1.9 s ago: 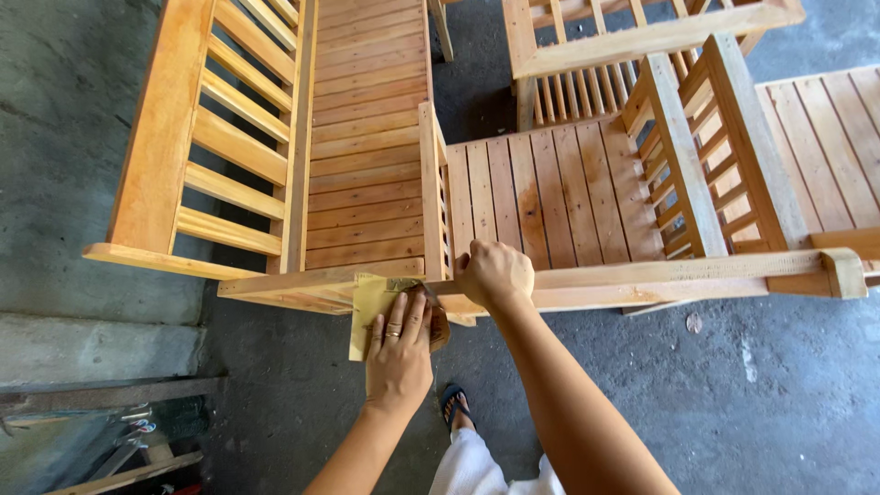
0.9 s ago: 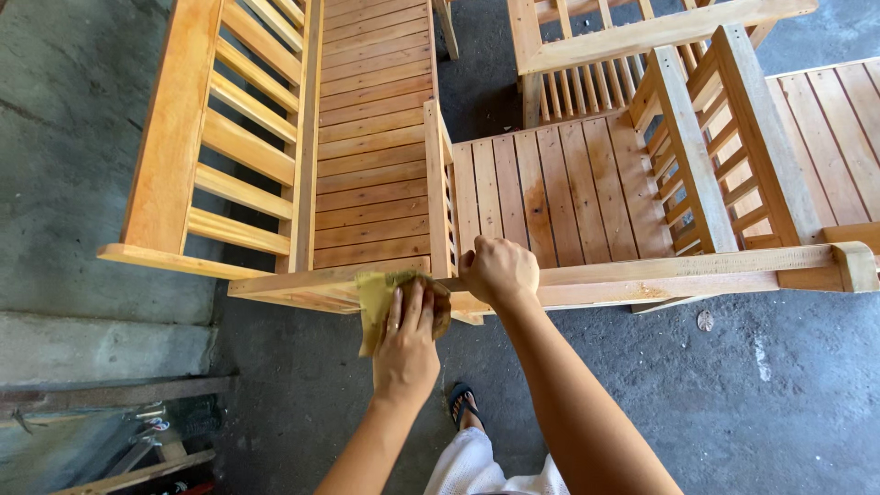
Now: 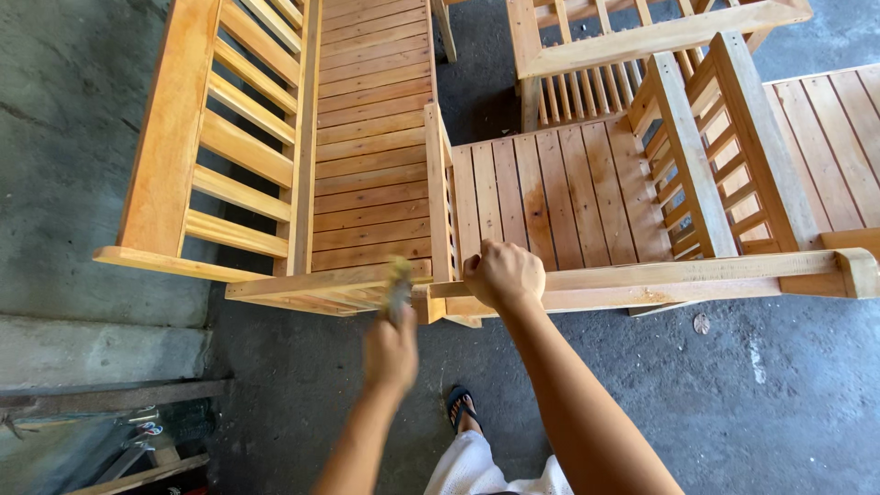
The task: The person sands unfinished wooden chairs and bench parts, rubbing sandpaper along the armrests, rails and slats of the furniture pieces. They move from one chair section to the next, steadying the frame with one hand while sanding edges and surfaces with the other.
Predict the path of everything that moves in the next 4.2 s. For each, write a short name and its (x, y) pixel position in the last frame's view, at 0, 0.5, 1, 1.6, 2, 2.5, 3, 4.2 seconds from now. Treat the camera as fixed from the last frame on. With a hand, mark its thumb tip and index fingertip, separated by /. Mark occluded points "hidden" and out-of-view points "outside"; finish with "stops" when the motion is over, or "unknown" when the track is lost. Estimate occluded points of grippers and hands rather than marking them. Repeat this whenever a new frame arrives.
sheet of sandpaper with yellow backing: (399, 286) (411, 315) (409, 309) (408, 290) (407, 279) (407, 309) (410, 316) (425, 273)
left hand: (408, 313)/(412, 319) (443, 333)/(426, 295) (441, 326)/(427, 291) (437, 315)/(426, 279) (437, 305)/(431, 271) (431, 327)/(421, 292) (435, 338)/(421, 300) (431, 294)/(429, 267)
right hand: (479, 259)/(489, 270) (478, 257)/(490, 267) (469, 251)/(486, 212) (464, 245)/(485, 194) (462, 251)/(480, 202) (459, 249)/(481, 200) (461, 251)/(477, 205) (460, 253)/(471, 217)

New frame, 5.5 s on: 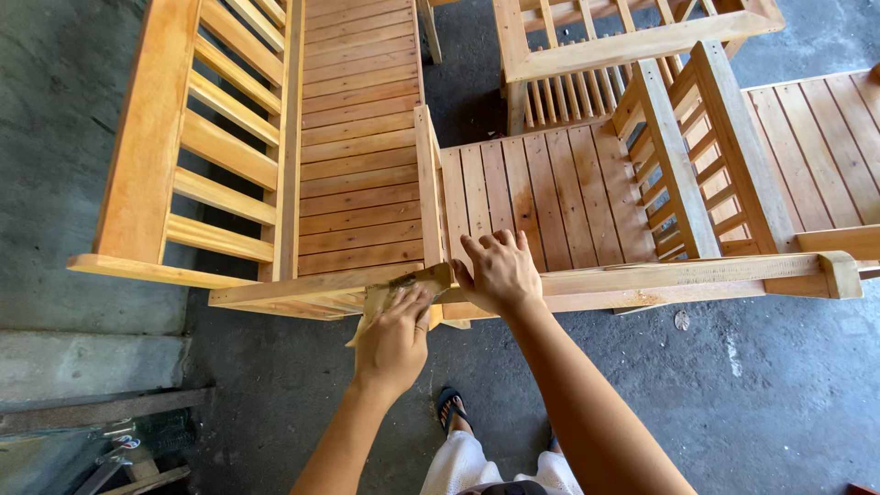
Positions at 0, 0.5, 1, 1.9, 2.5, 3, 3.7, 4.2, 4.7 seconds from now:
sheet of sandpaper with yellow backing: (403, 296) (365, 325) (435, 283) (436, 276) (425, 278) (421, 285) (422, 305) (420, 290) (422, 298)
left hand: (427, 303)/(429, 283) (355, 314)/(359, 344) (435, 296)/(428, 264) (430, 285)/(427, 299) (417, 286)/(416, 303) (429, 307)/(427, 271) (438, 321)/(419, 289) (435, 327)/(422, 288) (436, 336)/(424, 288)
right hand: (454, 262)/(466, 237) (454, 261)/(466, 240) (458, 275)/(470, 249) (476, 259)/(465, 231) (478, 262)/(468, 228) (467, 275)/(469, 230) (469, 268)/(470, 235) (476, 262)/(473, 237) (473, 261)/(473, 236)

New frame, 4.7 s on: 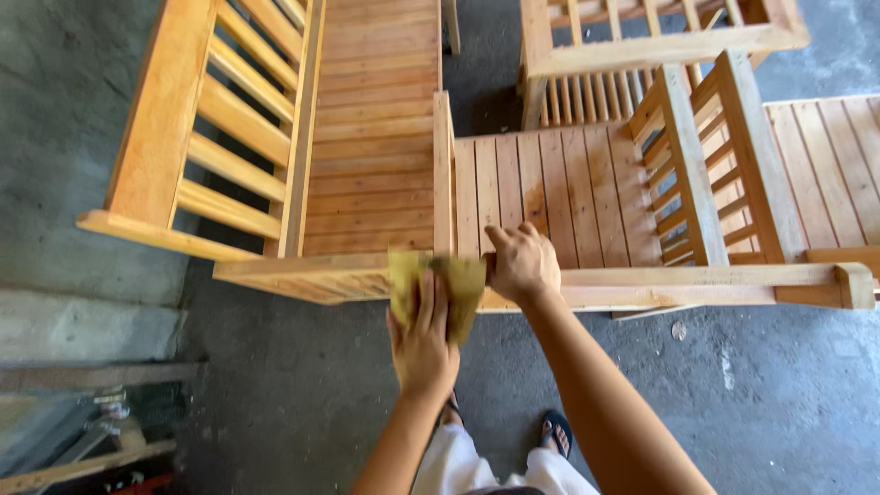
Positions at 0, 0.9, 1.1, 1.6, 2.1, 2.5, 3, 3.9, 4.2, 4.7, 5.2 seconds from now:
sheet of sandpaper with yellow backing: (435, 289) (433, 307) (427, 265) (410, 285) (411, 318) (449, 310) (391, 286) (697, 442) outside (840, 330) (823, 311)
left hand: (446, 328)/(438, 279) (440, 346)/(435, 291) (439, 295)/(428, 262) (415, 304)/(422, 298) (399, 333)/(410, 340) (461, 345)/(463, 302) (397, 305)/(395, 287) (714, 412)/(704, 377) (807, 363)/(806, 288) (757, 334)/(768, 315) (753, 326)/(765, 312)
right hand: (489, 255)/(491, 230) (488, 254)/(492, 238) (480, 262)/(494, 243) (489, 253)/(494, 243) (493, 256)/(499, 253) (496, 254)/(498, 244) (504, 252)/(501, 242) (723, 456)/(704, 419) (875, 383)/outside (819, 331)/outside (811, 311)/(830, 291)

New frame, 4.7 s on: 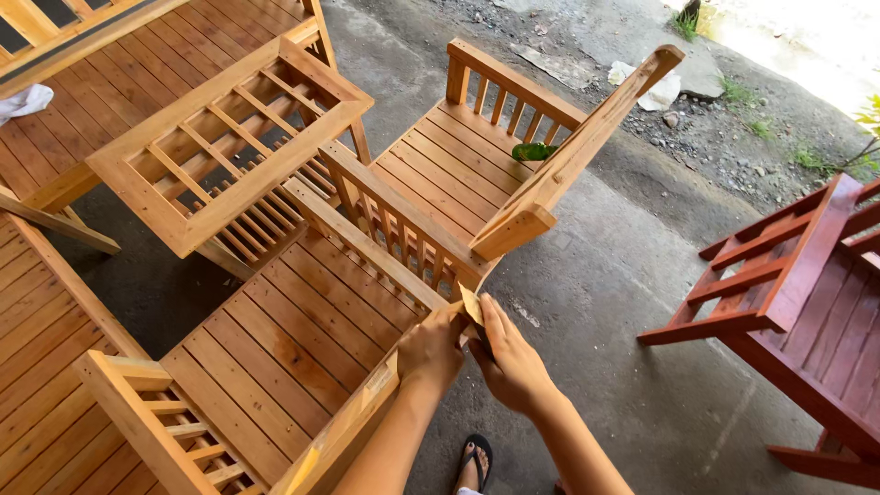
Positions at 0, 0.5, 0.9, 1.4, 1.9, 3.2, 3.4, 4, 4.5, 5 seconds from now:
sheet of sandpaper with yellow backing: (473, 313) (463, 302) (468, 306) (515, 375) (472, 302) (501, 312) (478, 287) (461, 285) (447, 273) (427, 268)
left hand: (454, 340)/(451, 318) (447, 337)/(447, 320) (446, 338)/(442, 322) (447, 350)/(428, 314) (434, 346)/(431, 339) (443, 345)/(432, 333) (440, 339)/(428, 327) (438, 327)/(410, 318) (409, 295)/(402, 289) (377, 291)/(346, 267)
right hand: (466, 324)/(478, 282) (454, 312)/(458, 283) (458, 316)/(462, 291) (515, 371)/(512, 359) (459, 342)/(483, 289) (483, 329)/(480, 291) (475, 320)/(475, 282) (450, 300)/(441, 274) (445, 289)/(429, 266) (426, 286)/(424, 268)

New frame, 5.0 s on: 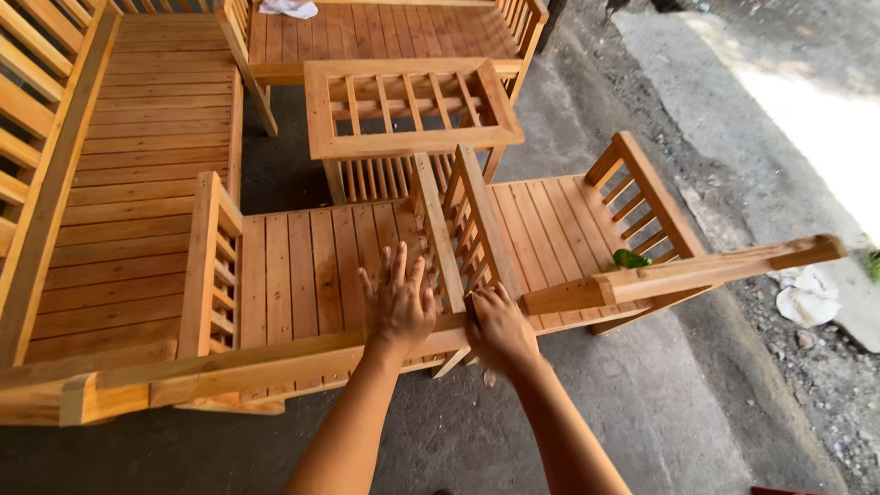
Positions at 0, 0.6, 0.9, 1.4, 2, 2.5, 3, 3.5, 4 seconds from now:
sheet of sandpaper with yellow backing: (477, 302) (479, 302) (469, 288) (471, 298) (491, 312) (510, 329) (504, 320) (501, 330) (481, 306)
left hand: (426, 291)/(416, 256) (425, 290)/(414, 261) (422, 289)/(415, 290) (420, 289)/(414, 295) (423, 290)/(412, 265) (424, 290)/(411, 250) (423, 290)/(412, 255) (422, 292)/(411, 260) (419, 293)/(410, 272)
right hand: (467, 316)/(475, 301) (464, 312)/(475, 286) (462, 307)/(466, 307) (462, 302)/(465, 285) (469, 339)/(470, 299) (473, 360)/(467, 318) (470, 350)/(474, 311) (467, 348)/(471, 306) (466, 344)/(469, 303)

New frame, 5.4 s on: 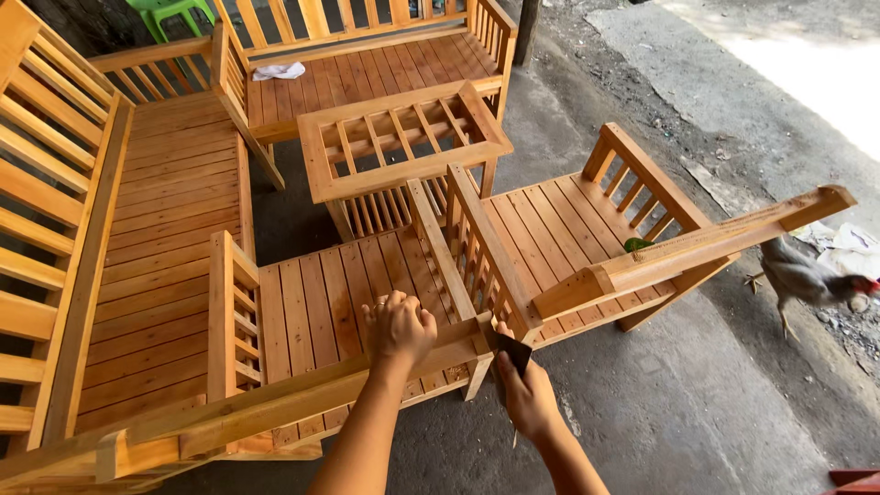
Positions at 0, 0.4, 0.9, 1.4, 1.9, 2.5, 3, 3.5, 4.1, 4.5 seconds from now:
sheet of sandpaper with yellow backing: (510, 353) (513, 343) (551, 349) (496, 329) (405, 358) (482, 352) (346, 367) (247, 396) (239, 392) (250, 401)
left hand: (421, 312)/(417, 312) (421, 311)/(415, 310) (421, 313)/(417, 315) (423, 309)/(420, 301) (232, 361)/(239, 338) (133, 380)/(171, 356) (141, 372)/(175, 351) (139, 364)/(166, 344) (135, 365)/(160, 347) (154, 367)/(166, 349)
right hand: (501, 342)/(501, 316) (504, 339)/(498, 350) (540, 360)/(542, 336) (464, 357)/(476, 311) (351, 372)/(362, 330) (440, 330)/(449, 294) (329, 384)/(299, 341) (189, 419)/(180, 379) (206, 433)/(183, 390) (219, 422)/(186, 382)

